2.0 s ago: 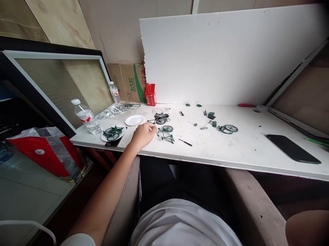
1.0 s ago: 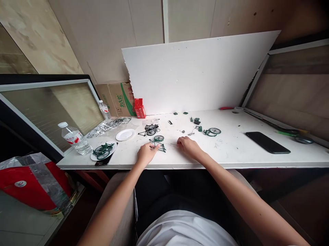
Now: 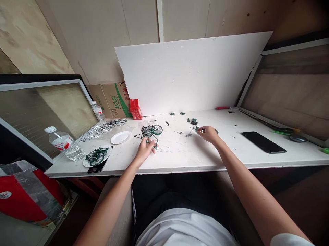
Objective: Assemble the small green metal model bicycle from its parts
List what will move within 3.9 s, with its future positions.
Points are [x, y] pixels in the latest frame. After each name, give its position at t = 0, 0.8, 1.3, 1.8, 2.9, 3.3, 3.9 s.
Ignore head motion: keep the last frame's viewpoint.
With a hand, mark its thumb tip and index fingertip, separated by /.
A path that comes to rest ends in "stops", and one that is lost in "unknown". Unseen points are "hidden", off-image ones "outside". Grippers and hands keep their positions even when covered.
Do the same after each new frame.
small black screwdriver: [200, 130] [188, 127] [179, 125] [167, 137] [166, 141] stops
left hand: [156, 140]/[150, 142] [158, 142]/[150, 142] [158, 142]/[150, 144] [159, 142]/[151, 143] [162, 144]/[154, 144] stops
right hand: [198, 132]/[198, 133] [191, 128]/[192, 129] [177, 124]/[178, 127] [162, 137]/[163, 141] [160, 141]/[162, 144] stops

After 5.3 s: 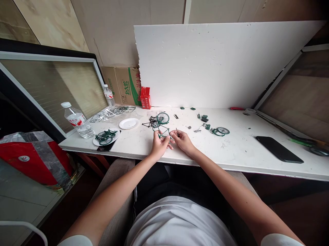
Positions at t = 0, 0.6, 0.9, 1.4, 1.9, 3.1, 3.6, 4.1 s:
green model bicycle frame with one wheel: [163, 126] [164, 126] [163, 126] [164, 126] [164, 126] [167, 126] [172, 126] [172, 126]
right hand: [170, 132]/[170, 136] [172, 132]/[172, 139] [172, 133]/[172, 139] [172, 133]/[173, 139] [173, 132]/[174, 138] [172, 133]/[174, 138] [172, 133]/[177, 138] [171, 134]/[177, 139]

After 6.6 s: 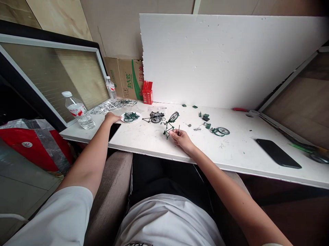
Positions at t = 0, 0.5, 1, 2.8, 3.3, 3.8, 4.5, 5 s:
left hand: [123, 118]/[119, 118] [119, 127]/[109, 125] [119, 129]/[112, 127] [133, 126]/[131, 125] unknown

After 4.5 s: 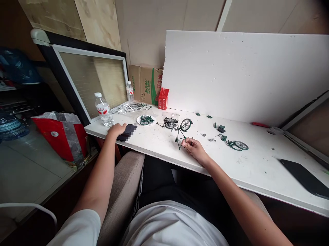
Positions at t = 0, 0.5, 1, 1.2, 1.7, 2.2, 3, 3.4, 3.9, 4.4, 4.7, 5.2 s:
green model bicycle frame with one wheel: [182, 132] [181, 132] [182, 134] [182, 134] [182, 134] [181, 134] [195, 126] [194, 126] [192, 127] [181, 125] stops
small black screwdriver: [191, 141] [191, 141] [191, 142] [191, 143] [191, 143] [191, 142] [201, 139] [200, 139] [199, 139] [202, 140] [201, 146] [196, 151]
right hand: [182, 143]/[184, 146] [181, 142]/[184, 147] [182, 143]/[185, 148] [182, 144]/[185, 149] [182, 143]/[185, 149] [181, 143]/[184, 148] [191, 136]/[192, 141] [190, 136]/[192, 140] [189, 138]/[189, 141] [195, 134]/[191, 138] [191, 152]/[191, 152] [190, 155]/[188, 155]

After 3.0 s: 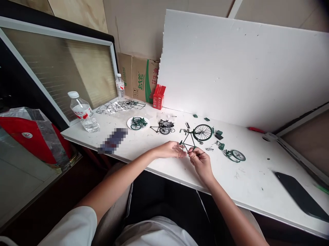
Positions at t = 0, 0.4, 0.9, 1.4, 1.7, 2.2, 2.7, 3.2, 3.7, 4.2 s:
green model bicycle frame with one wheel: [193, 138] [192, 138] [190, 139] [178, 135] stops
small black screwdriver: [199, 154] [198, 154] [197, 154] [200, 154] [198, 162] [193, 166] [190, 164] [191, 163] [183, 162] [186, 157]
left hand: [187, 155]/[185, 150] [189, 154]/[188, 148] [187, 156]/[185, 151] [183, 152]/[177, 148] [181, 150]/[177, 147] [183, 153]/[178, 148] stops
right hand: [188, 150]/[188, 154] [187, 150]/[188, 153] [186, 152]/[186, 153] [193, 148]/[187, 148] [187, 169]/[187, 166] [186, 170]/[184, 170] [187, 169]/[184, 170] [188, 167]/[188, 167] [186, 167]/[187, 167] [184, 159]/[184, 162]

